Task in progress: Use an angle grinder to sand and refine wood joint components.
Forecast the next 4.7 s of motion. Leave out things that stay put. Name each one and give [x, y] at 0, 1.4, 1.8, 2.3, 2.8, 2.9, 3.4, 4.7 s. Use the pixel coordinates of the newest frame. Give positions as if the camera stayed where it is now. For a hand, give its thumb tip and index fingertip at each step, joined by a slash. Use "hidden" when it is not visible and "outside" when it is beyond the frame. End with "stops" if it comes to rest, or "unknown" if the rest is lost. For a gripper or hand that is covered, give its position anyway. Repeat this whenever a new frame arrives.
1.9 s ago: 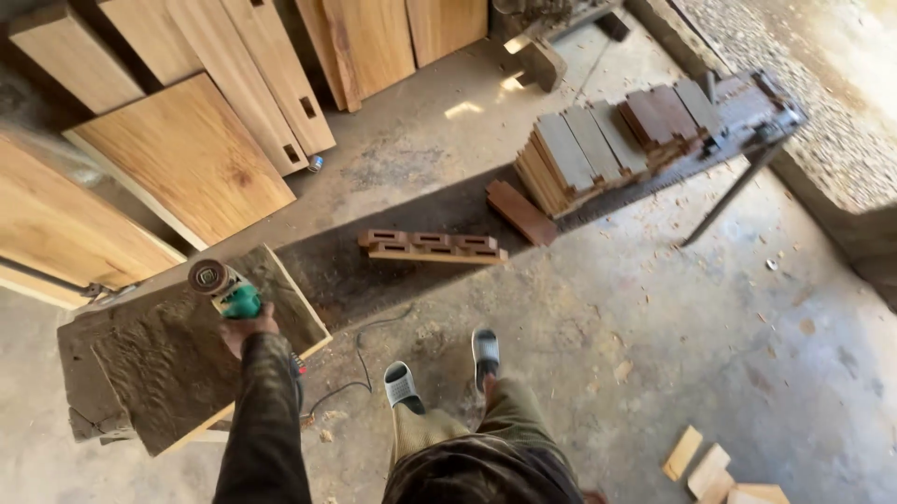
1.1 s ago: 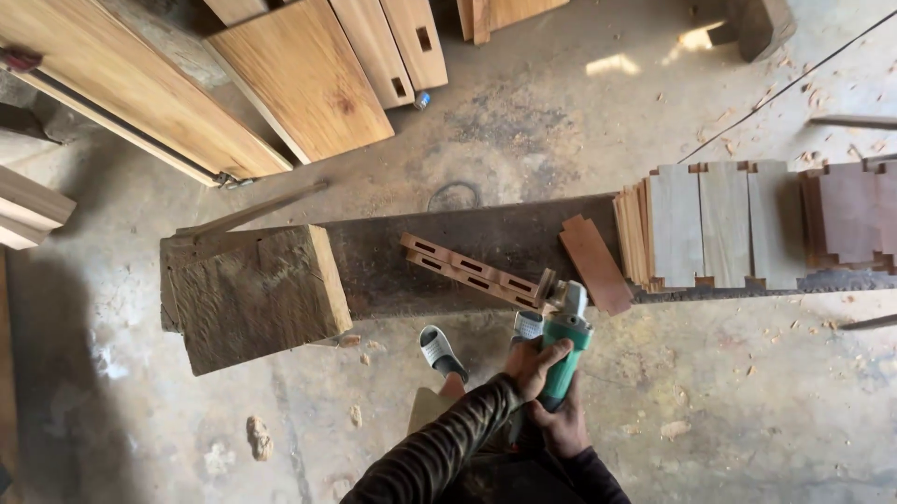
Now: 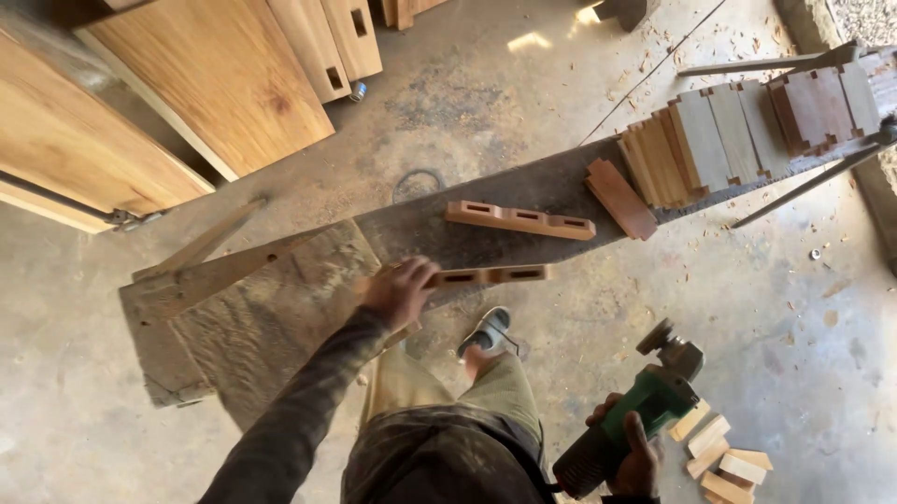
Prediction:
green angle grinder: [642, 406] [468, 346] [471, 344] [463, 340] [468, 339] [466, 340] [465, 344] [475, 347]
wooden rail with three mortise slots: [462, 277] [279, 326] [275, 326] [273, 325] [274, 326] [274, 324] [272, 325] [283, 323]
left hand: [434, 289]/[435, 269] [317, 334]/[326, 309] [317, 333]/[328, 310] stops
right hand: [630, 418]/[628, 392] [456, 349]/[465, 344] [456, 349]/[468, 341] [452, 337]/[460, 334] [457, 339]/[466, 335] [454, 340]/[463, 335] [454, 344]/[463, 340] [455, 352]/[475, 338]

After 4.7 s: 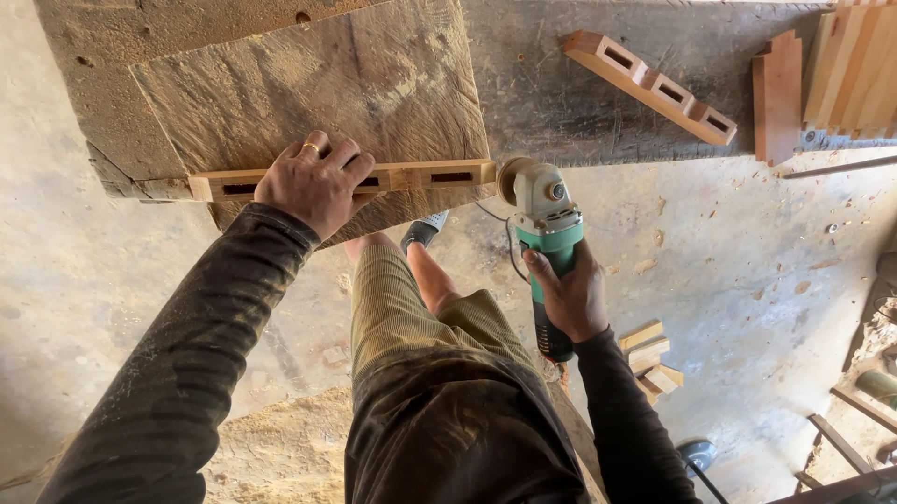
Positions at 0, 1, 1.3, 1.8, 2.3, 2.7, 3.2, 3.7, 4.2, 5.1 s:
green angle grinder: [548, 251] [537, 238] [553, 240] [506, 253] [523, 257] [522, 253] [566, 263] [536, 252] [534, 244] [466, 216]
wooden rail with three mortise slots: [343, 179] [340, 180] [342, 181] [368, 188] [369, 186] [366, 186] [396, 197] [422, 171] [425, 167] [256, 182]
left hand: [351, 185]/[365, 160] [354, 186]/[365, 162] [359, 189]/[363, 164] [402, 199]/[389, 171] [403, 199]/[393, 168] [403, 196]/[390, 164] [372, 218]/[358, 192] [405, 188]/[397, 154] [411, 186]/[404, 150] [222, 241]/[203, 176]
right hand: [528, 254]/[544, 239] [531, 237]/[530, 231] [531, 242]/[546, 238] [484, 266]/[512, 238] [499, 263]/[523, 242] [497, 266]/[520, 236] [550, 263]/[561, 252] [516, 259]/[537, 231] [507, 253]/[533, 230] [472, 213]/[456, 200]

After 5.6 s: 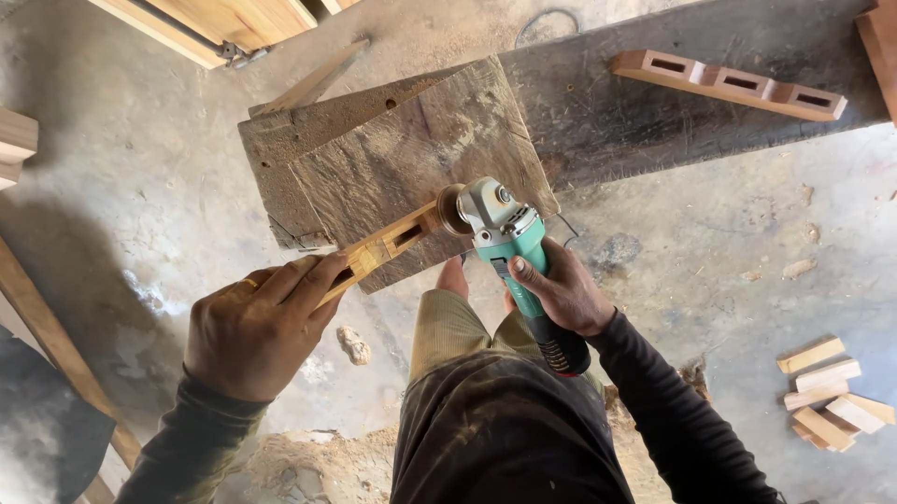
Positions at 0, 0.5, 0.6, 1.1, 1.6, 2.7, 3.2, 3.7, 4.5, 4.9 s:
wooden rail with three mortise slots: [364, 255] [367, 250] [368, 249] [370, 246] [374, 243] [384, 241] [384, 241] [382, 242] [385, 238] [389, 236]
left hand: [335, 299]/[339, 253] [339, 293]/[343, 242] [340, 292]/[343, 241] [341, 288]/[347, 239] [342, 289]/[351, 238] [348, 281]/[358, 237] [346, 278]/[359, 236] [347, 277]/[358, 237] [349, 277]/[361, 235] [351, 272]/[365, 232]
right hand: [518, 263]/[506, 257] [514, 261]/[503, 255] [513, 262]/[504, 256] [511, 264]/[503, 255] [503, 271]/[514, 242] [511, 265]/[509, 244] [508, 275]/[522, 243] [518, 277]/[508, 263] [508, 281]/[513, 253] [515, 282]/[522, 254]

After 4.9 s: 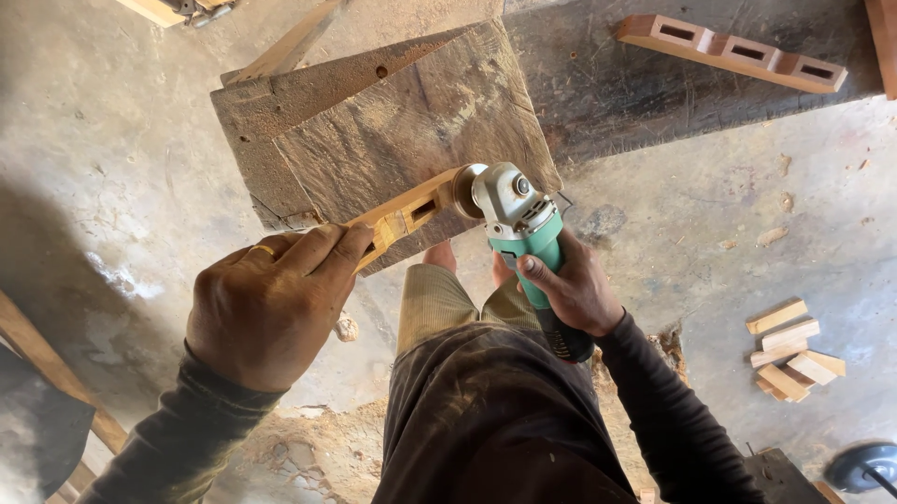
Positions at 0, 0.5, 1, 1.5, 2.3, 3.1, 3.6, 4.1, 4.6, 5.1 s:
right hand: [522, 264]/[527, 233] [523, 265]/[515, 248] [525, 265]/[514, 245] [510, 272]/[527, 231] [512, 260]/[533, 225] [527, 259]/[512, 245] [523, 255]/[512, 242] [512, 259]/[529, 229] [511, 258]/[527, 227] [515, 259]/[522, 227]

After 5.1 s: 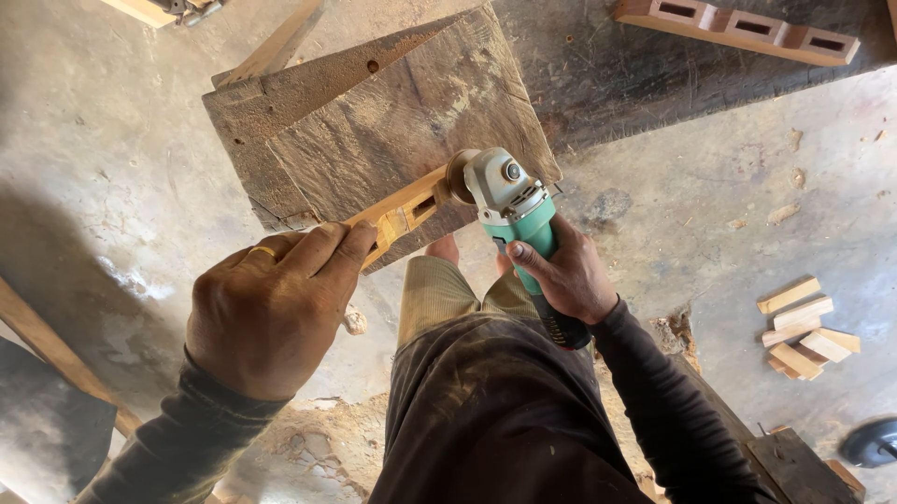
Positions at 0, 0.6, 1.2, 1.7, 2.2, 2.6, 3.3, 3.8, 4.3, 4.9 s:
right hand: [513, 250]/[520, 215] [525, 246]/[504, 235] [516, 248]/[504, 232] [508, 256]/[527, 220] [530, 251]/[508, 242] [523, 253]/[507, 243] [512, 259]/[517, 233] stops

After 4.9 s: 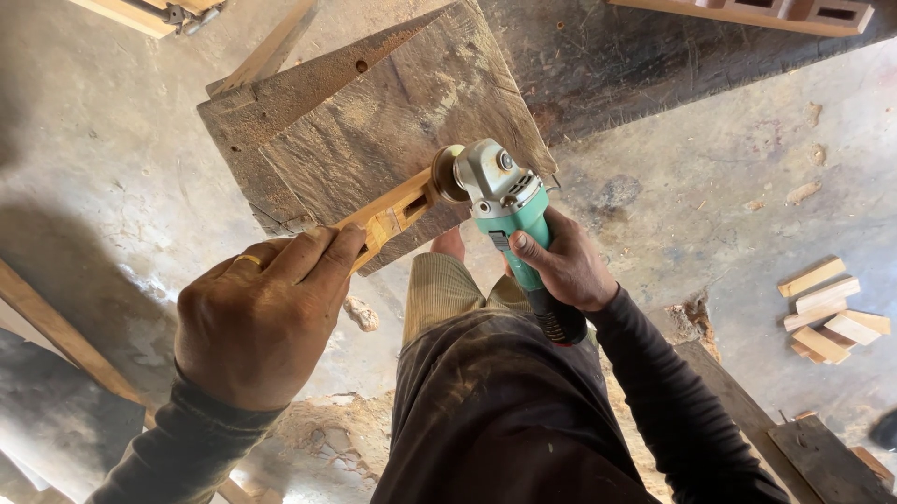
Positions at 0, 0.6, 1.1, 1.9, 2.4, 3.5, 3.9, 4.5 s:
green angle grinder: [514, 227] [520, 220] [628, 243] [649, 279] [647, 293] [584, 202] [628, 192] [480, 231]
wooden rail with three mortise slots: [377, 223] [364, 222] [323, 211] [360, 205] [330, 184] [386, 217] [413, 236] [333, 246]
left hand: [342, 275]/[350, 225] [327, 268]/[329, 231] [276, 272]/[254, 248] [351, 218]/[307, 186] [363, 140]/[322, 106] [377, 237]/[346, 204] [412, 256]/[389, 223] [346, 268]/[309, 242]
right hand: [514, 241]/[510, 226] [503, 241]/[520, 211] [614, 240]/[619, 237] [642, 278]/[640, 269] [647, 293]/[636, 276] [578, 252]/[574, 236] [599, 216]/[587, 206] [481, 250]/[474, 219]

